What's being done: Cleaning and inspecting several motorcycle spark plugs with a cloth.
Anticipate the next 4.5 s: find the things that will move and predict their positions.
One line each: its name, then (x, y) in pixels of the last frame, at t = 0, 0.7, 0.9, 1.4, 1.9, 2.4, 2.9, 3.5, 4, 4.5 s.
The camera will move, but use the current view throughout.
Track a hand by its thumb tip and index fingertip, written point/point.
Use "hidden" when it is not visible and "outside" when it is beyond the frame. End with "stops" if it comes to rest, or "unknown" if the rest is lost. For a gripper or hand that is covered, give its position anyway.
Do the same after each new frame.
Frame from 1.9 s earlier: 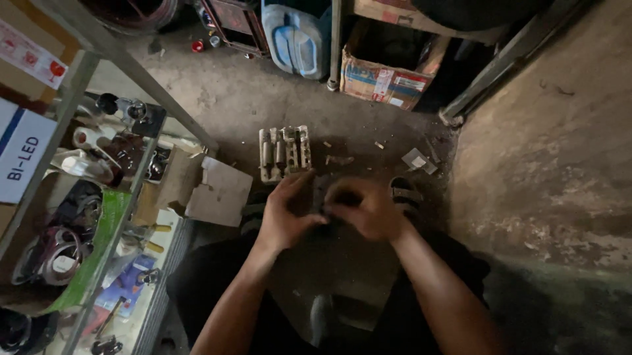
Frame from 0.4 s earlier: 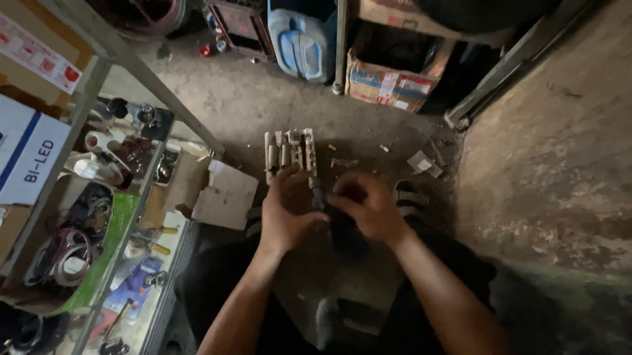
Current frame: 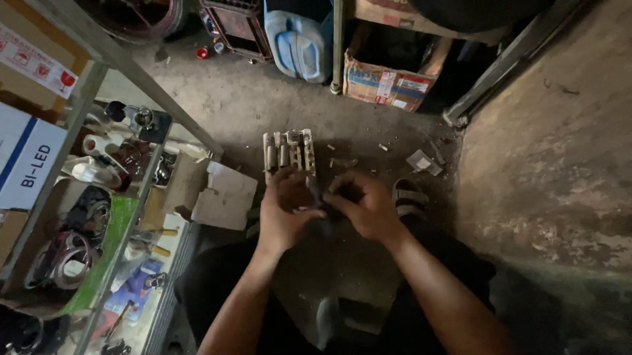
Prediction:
dark blue cloth: (331, 217) (331, 219) (329, 234) (351, 203) (333, 225) (341, 221) (338, 222) (330, 227) (344, 200) (334, 213)
left hand: (323, 216)/(295, 169) (336, 228)/(312, 180) (334, 227)/(307, 175) (331, 220)/(312, 181) (341, 220)/(316, 178) (342, 217)/(311, 180) (337, 215)/(311, 175) (334, 217)/(309, 167) (326, 209)/(301, 167) (323, 214)/(309, 172)
right hand: (330, 199)/(333, 192) (330, 208)/(335, 198) (334, 199)/(332, 186) (337, 211)/(337, 202) (341, 197)/(344, 188) (334, 202)/(335, 194) (328, 200)/(329, 193) (334, 191)/(325, 186) (346, 201)/(339, 187) (337, 204)/(334, 192)

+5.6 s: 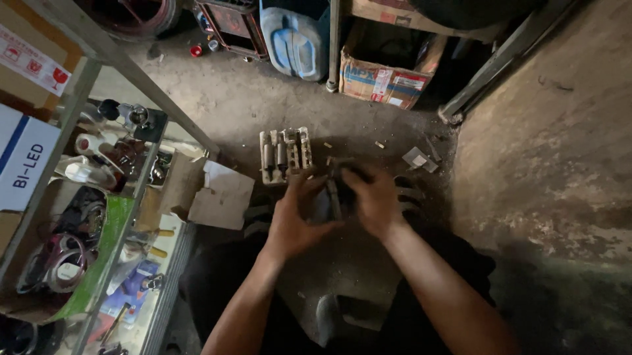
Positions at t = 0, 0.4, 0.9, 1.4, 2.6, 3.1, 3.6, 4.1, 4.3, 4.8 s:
dark blue cloth: (338, 199) (334, 213) (330, 200) (334, 216) (333, 205) (340, 196) (336, 230) (325, 207) (329, 209) (348, 209)
dark metal spark plug: (333, 195) (314, 193) (326, 192) (327, 192) (332, 193) (333, 194) (332, 197) (327, 196) (328, 197) (311, 198)
left hand: (339, 223)/(313, 168) (321, 205)/(285, 157) (335, 216)/(301, 162) (331, 213)/(307, 164) (339, 215)/(308, 165) (336, 219)/(313, 164) (333, 219)/(310, 164) (343, 209)/(313, 173) (346, 212)/(310, 164) (320, 217)/(286, 161)
right hand: (346, 171)/(340, 161) (333, 206)/(329, 197) (330, 193)/(325, 180) (344, 171)/(339, 165) (335, 186)/(326, 175) (344, 174)/(339, 166) (343, 182)/(338, 173) (333, 215)/(331, 182) (338, 186)/(327, 180) (336, 219)/(334, 212)

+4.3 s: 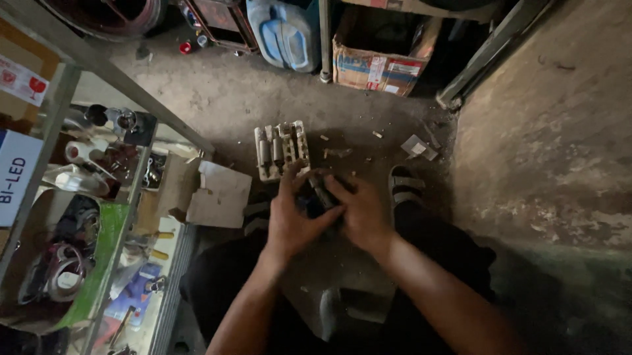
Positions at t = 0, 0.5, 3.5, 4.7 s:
dark blue cloth: (321, 205) (340, 204) hidden (509, 231)
dark metal spark plug: (321, 192) (303, 194) (306, 155) (306, 155)
left hand: (338, 208)/(298, 160) (312, 213)/(274, 159) (320, 227)/(311, 222) (333, 194)/(332, 192)
right hand: (328, 181)/(318, 175) (327, 215)/(326, 208) unknown

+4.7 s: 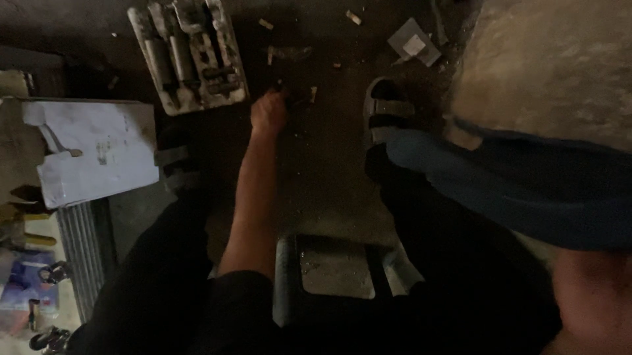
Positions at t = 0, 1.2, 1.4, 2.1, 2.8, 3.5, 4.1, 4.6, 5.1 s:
dark blue cloth: (523, 187) (442, 68) (447, 73) (292, 251) (330, 218) (385, 205) (380, 221) (375, 242) (340, 222)
metal spark plug with bright tip: (279, 91) (338, 16) (347, 61) (329, 181) (302, 152) (282, 130) (311, 158) (279, 154) (285, 159)
left hand: (279, 102)/(278, 97) (325, 49)/(325, 17) (340, 83)/(339, 38) (297, 198)/(314, 141) (307, 179)/(297, 110) (229, 172)/(201, 100) (264, 179)/(244, 115) (249, 182)/(234, 112) (250, 186)/(228, 117)
right hand: (609, 231)/(598, 197) (587, 46)/(554, 7) (594, 50)/(548, 11) (342, 166)/(317, 159) (380, 149)/(335, 138) (504, 128)/(407, 114) (406, 198)/(380, 151) (519, 193)/(369, 156) (370, 162)/(349, 138)

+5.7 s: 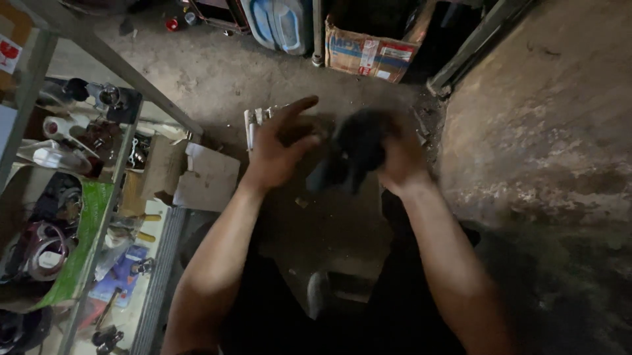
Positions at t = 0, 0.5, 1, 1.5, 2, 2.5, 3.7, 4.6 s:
dark blue cloth: (353, 150) (337, 175) (359, 143) (345, 195) (332, 181) (358, 149) (350, 176) (351, 150)
metal spark plug with bright tip: (322, 135) (349, 124) (327, 130) (332, 145) (332, 139) (328, 138) (343, 142) (317, 123)
left hand: (316, 139)/(317, 106) (339, 143)/(340, 122) (316, 133)/(317, 120) (326, 151)/(329, 135) (326, 151)/(333, 138) (324, 138)/(326, 129) (350, 146)/(347, 131) (324, 123)/(326, 125)
right hand: (375, 128)/(364, 117) (353, 136)/(352, 128) (401, 114)/(386, 104) (344, 149)/(335, 141) (348, 136)/(345, 136) (395, 115)/(386, 110) (367, 132)/(359, 129) (370, 152)/(377, 131)

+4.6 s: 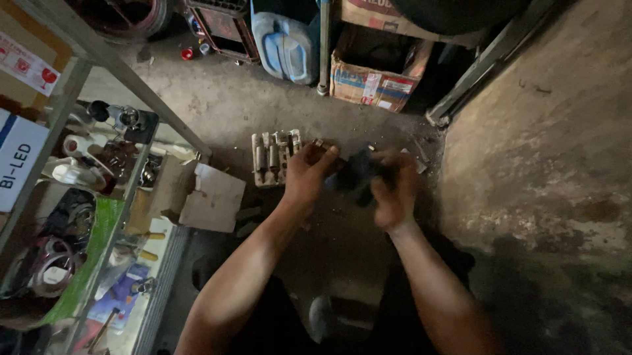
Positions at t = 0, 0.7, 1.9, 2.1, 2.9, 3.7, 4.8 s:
dark blue cloth: (357, 176) (356, 182) (364, 173) (372, 165) (341, 181) (336, 206) (342, 201)
metal spark plug with bright tip: (326, 150) (334, 149) (324, 142) (329, 147) (327, 156) (332, 156) (338, 159)
left hand: (333, 150)/(334, 151) (339, 156)/(336, 152) (324, 145)/(327, 140) (329, 150)/(331, 145) (336, 166)/(336, 151) (335, 168)/(337, 157) (342, 165)/(336, 155)
right hand: (375, 178)/(383, 159) (399, 151)/(397, 141) (420, 143)/(411, 133) (416, 148)/(416, 132) (362, 173)/(366, 148) (354, 169)/(340, 161) (348, 176)/(341, 158)

